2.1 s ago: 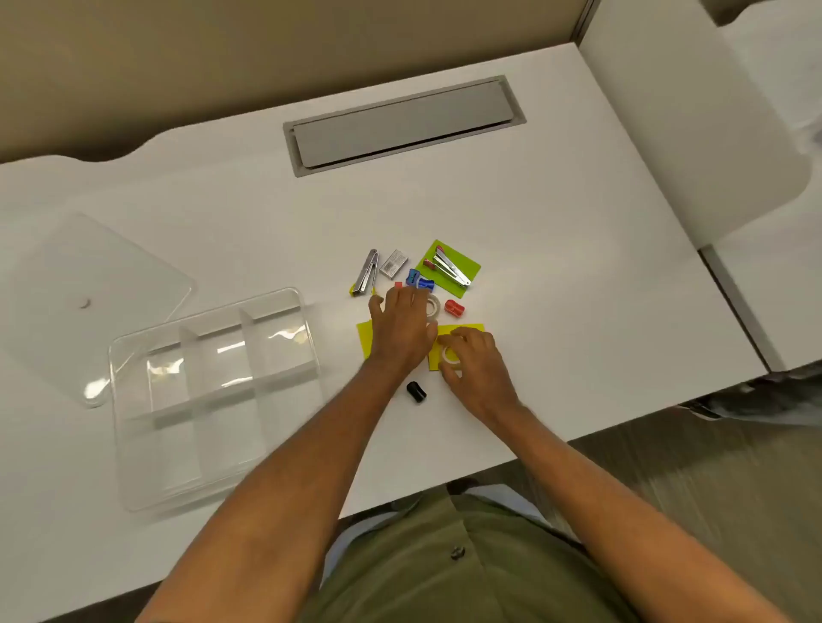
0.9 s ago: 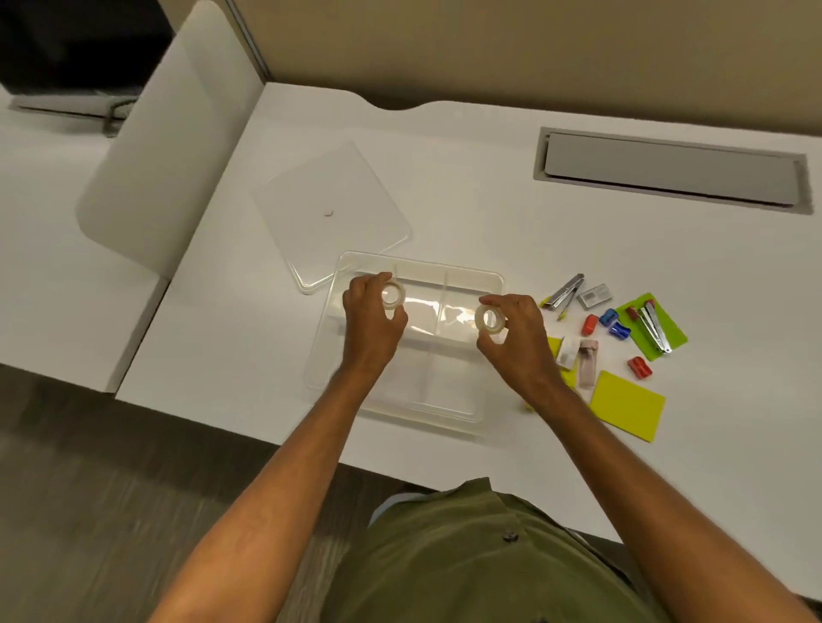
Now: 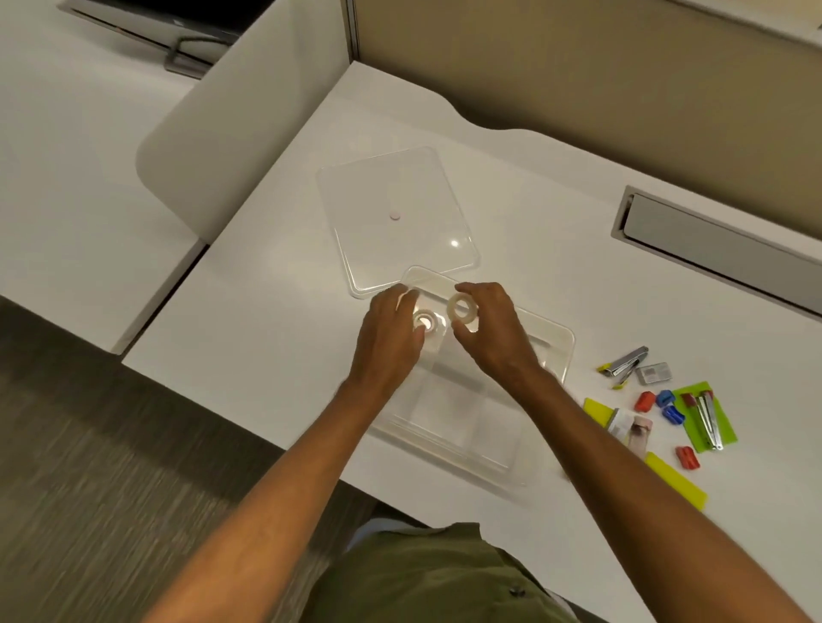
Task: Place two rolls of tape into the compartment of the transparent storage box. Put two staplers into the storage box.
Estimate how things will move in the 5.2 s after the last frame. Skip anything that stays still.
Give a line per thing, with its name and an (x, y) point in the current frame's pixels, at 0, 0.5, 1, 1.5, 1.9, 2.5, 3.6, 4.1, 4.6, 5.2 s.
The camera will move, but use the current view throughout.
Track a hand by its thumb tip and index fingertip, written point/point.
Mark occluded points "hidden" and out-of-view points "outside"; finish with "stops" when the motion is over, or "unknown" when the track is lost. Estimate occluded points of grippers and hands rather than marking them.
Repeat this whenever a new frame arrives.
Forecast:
roll of clear tape: (464, 308) (418, 318) stops
yellow and silver stapler: (625, 365) (625, 365) (625, 365) (625, 365) (625, 365) (641, 357) hidden (486, 341) (478, 340) (478, 340)
red and silver stapler: (706, 419) (706, 419) (706, 419) (706, 419) (709, 412) (702, 410) (573, 349) (521, 326) (474, 326) (460, 327)
left hand: (421, 330)/(411, 295) (404, 340)/(385, 309) (429, 327)/(410, 292) (591, 350)/(591, 312) (640, 377)/(641, 343) (644, 370)/(638, 356) (482, 334)/(478, 327) (482, 342)/(482, 321) (434, 353)/(407, 303) (436, 352)/(409, 304)
right hand: (450, 324)/(456, 292) (425, 324)/(419, 304) (450, 318)/(458, 287) (637, 380)/(656, 358) (710, 432)/(729, 415) (703, 421)/(714, 415) (561, 363)/(578, 347) (513, 338)/(525, 327) (472, 337)/(487, 323) (459, 331)/(472, 324)

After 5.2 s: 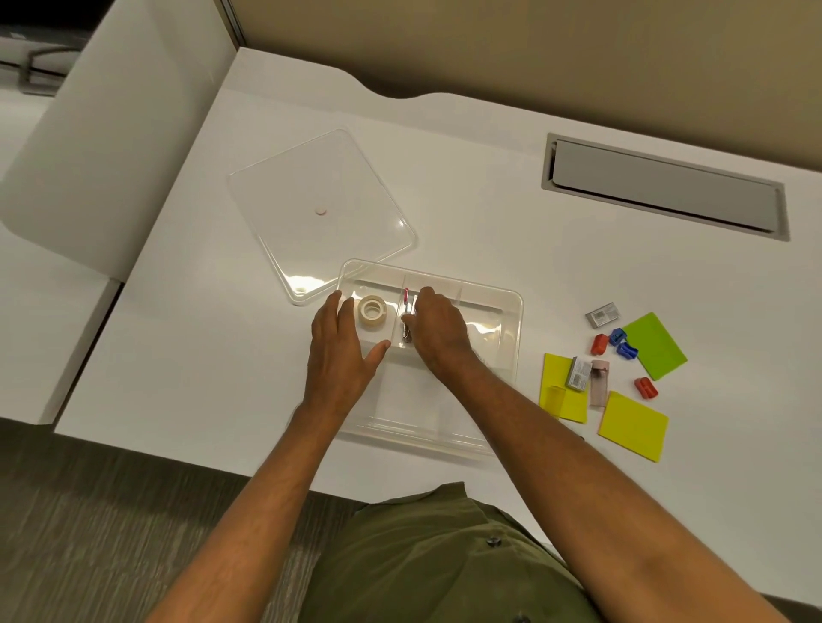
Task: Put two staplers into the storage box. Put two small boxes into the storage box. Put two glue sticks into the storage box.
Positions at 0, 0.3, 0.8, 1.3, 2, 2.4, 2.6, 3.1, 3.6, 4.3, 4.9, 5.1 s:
small white staple box: (579, 374) (579, 374) (579, 374) (579, 374) (594, 365) (503, 335) (398, 352) (356, 381) (349, 383) stops
small white staple box: (602, 315) (602, 315) (602, 315) (602, 315) (606, 311) (572, 306) (516, 308) (437, 326) (381, 350) (369, 369) (360, 383) (360, 383)
left hand: (389, 345)/(351, 302) (393, 342)/(361, 299) (555, 370)/(550, 325) (580, 386)/(584, 358) (596, 373)/(597, 348) (499, 360)/(495, 320) (403, 376)/(392, 337) (344, 393)/(351, 370) (331, 384)/(321, 349) (315, 381)/(309, 363) (478, 377)/(474, 342) (557, 404)/(557, 368)
right hand: (409, 317)/(421, 307) (436, 310)/(434, 301) (584, 359)/(592, 339) (632, 343)/(642, 321) (605, 322)/(620, 304) (560, 323)/(582, 291) (506, 332)/(521, 296) (430, 351)/(441, 310) (372, 375)/(376, 336) (340, 399)/(338, 359) (534, 380)/(545, 356) (598, 403)/(609, 380)

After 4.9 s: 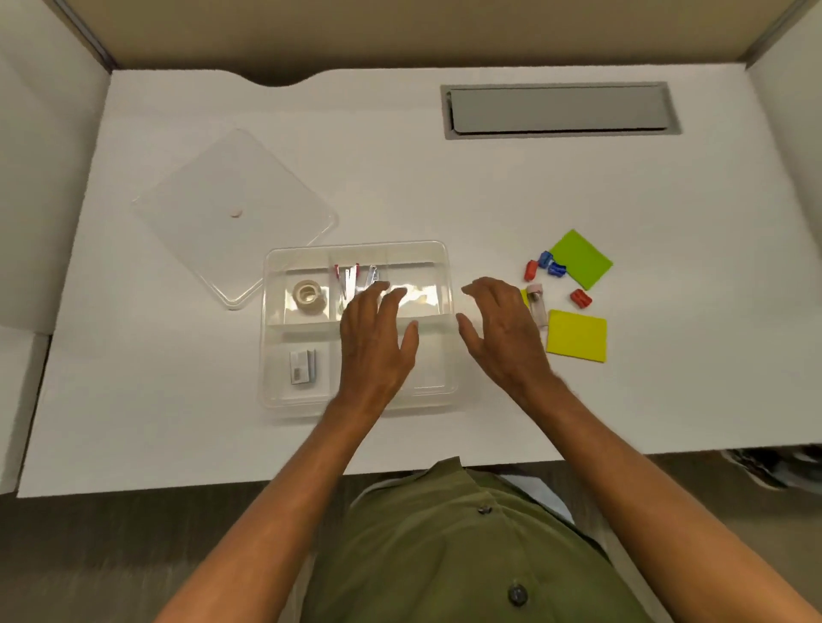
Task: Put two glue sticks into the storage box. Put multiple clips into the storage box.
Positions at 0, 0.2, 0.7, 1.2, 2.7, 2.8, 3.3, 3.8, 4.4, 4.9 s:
yellow glue stick: (500, 344) (500, 344) (506, 337) (512, 329) (362, 357) stops
pink glue stick: (537, 306) (536, 305) (534, 302) (539, 295) (383, 340) (372, 347) hidden hidden hidden (379, 369)
left hand: (411, 324)/(400, 294) (490, 329)/(483, 297) (516, 356)/(510, 319) (515, 342)/(512, 309) (347, 356)/(333, 328) (331, 362)/(308, 331) (319, 374)/(282, 338) (318, 374)/(284, 339) (434, 343)/(418, 303) (539, 387)/(536, 353)
right hand: (466, 314)/(472, 290) (530, 320)/(536, 296) (536, 315)/(543, 284) (544, 311)/(546, 276) (372, 360)/(372, 316) (363, 367)/(362, 328) (371, 375)/(365, 329) (369, 384)/(360, 347) (515, 321)/(520, 304) (583, 311)/(582, 290)

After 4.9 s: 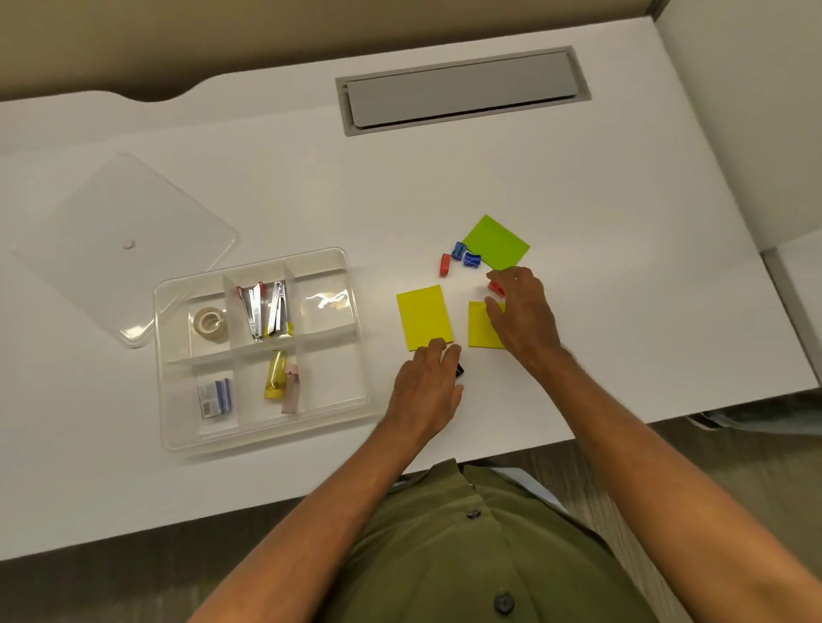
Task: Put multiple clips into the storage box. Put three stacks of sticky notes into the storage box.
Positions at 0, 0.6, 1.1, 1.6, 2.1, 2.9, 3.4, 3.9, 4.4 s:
small black clip: (457, 370) (447, 352) (429, 263) (425, 261) (420, 258) hidden hidden hidden (318, 385)
small red clip: (496, 288) (499, 280) (484, 264) (473, 267) (473, 263) hidden hidden hidden hidden
small red clip: (444, 265) (444, 265) (444, 261) (436, 258) (427, 255) hidden hidden hidden hidden
small blue clip: (471, 259) (471, 259) (475, 257) (465, 263) (464, 259) (339, 353) stops
small blue clip: (459, 251) (459, 251) (459, 251) (456, 257) (455, 256) hidden hidden hidden (324, 363)
left hand: (457, 386)/(453, 351) (454, 356)/(453, 346) (439, 260)/(435, 264) (451, 258)/(449, 251) (426, 255)/(426, 245) (327, 383)/(327, 366) (329, 392)/(329, 382) (335, 389)/(329, 376) (398, 347)/(392, 320)
right hand: (494, 301)/(493, 279) (484, 278)/(489, 274) (478, 257)/(478, 249) (467, 262)/(456, 245) (458, 261)/(454, 245) (343, 361)/(321, 346) (348, 361)/(324, 356) (344, 359)/(321, 352) (453, 327)/(450, 294)

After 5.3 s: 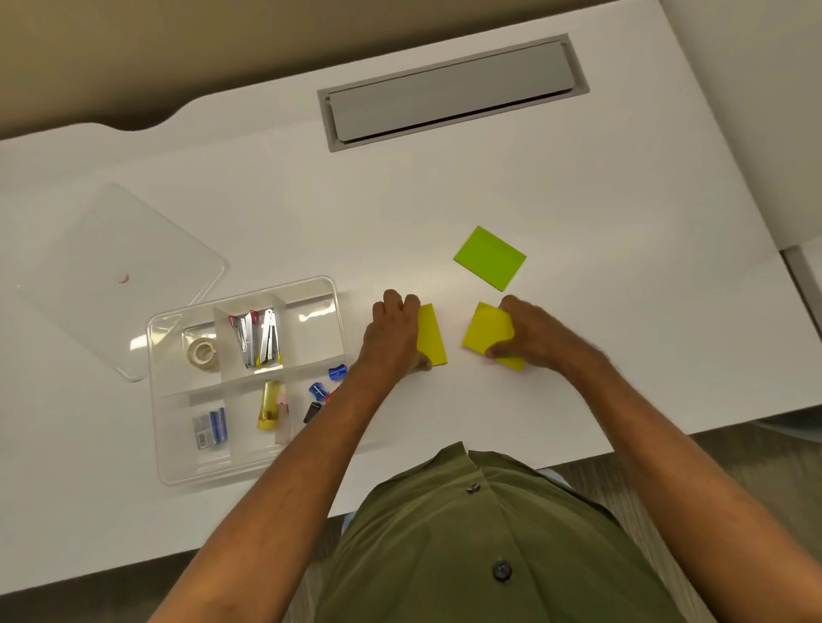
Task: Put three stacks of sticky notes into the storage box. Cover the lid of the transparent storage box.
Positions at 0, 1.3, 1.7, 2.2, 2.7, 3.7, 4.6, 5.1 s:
yellow sticky note pad: (426, 335) (423, 324) (362, 333) (304, 328) (300, 328) (297, 334) stops
yellow sticky note pad: (495, 335) (439, 286) (364, 305) hidden hidden hidden hidden hidden
transparent plastic lid: (123, 279) (123, 279) (123, 279) (123, 279) (123, 279) (123, 279) (123, 276) (116, 260)
left hand: (430, 371)/(410, 312) (405, 305)/(402, 300) (343, 320)/(331, 306) (255, 335)/(245, 316) (253, 383)/(194, 341) (199, 358)/(149, 333) (93, 327)/(73, 335) (72, 347)/(60, 321)
right hand: (489, 357)/(502, 318) (454, 293)/(445, 281) (352, 327)/(370, 298) (309, 318)/(318, 301) (305, 327)/(317, 305) (240, 316)/(249, 293) (202, 265)/(211, 245) (223, 255)/(198, 235)

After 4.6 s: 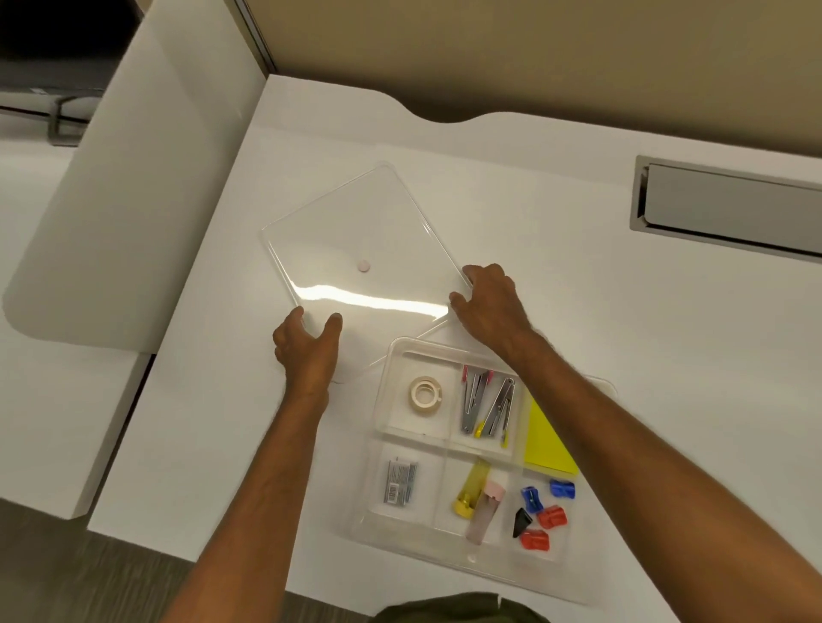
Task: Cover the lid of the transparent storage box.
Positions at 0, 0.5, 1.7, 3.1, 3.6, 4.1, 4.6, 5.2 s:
transparent plastic lid: (363, 266) (373, 252) (561, 350) (485, 447) (485, 450) stops
left hand: (332, 316)/(300, 309) (306, 328)/(306, 296) (410, 373)/(409, 319) (382, 447)/(380, 400) (447, 473)/(388, 399) (459, 468)/(401, 393) (485, 458)/(444, 351) (484, 459)/(444, 353)
right hand: (458, 297)/(466, 275) (493, 301)/(477, 268) (787, 540)/(790, 517) (578, 508)/(608, 463) (504, 467)/(574, 399) (502, 472)/(567, 380) (501, 477)/(567, 387) (510, 584)/(563, 463)

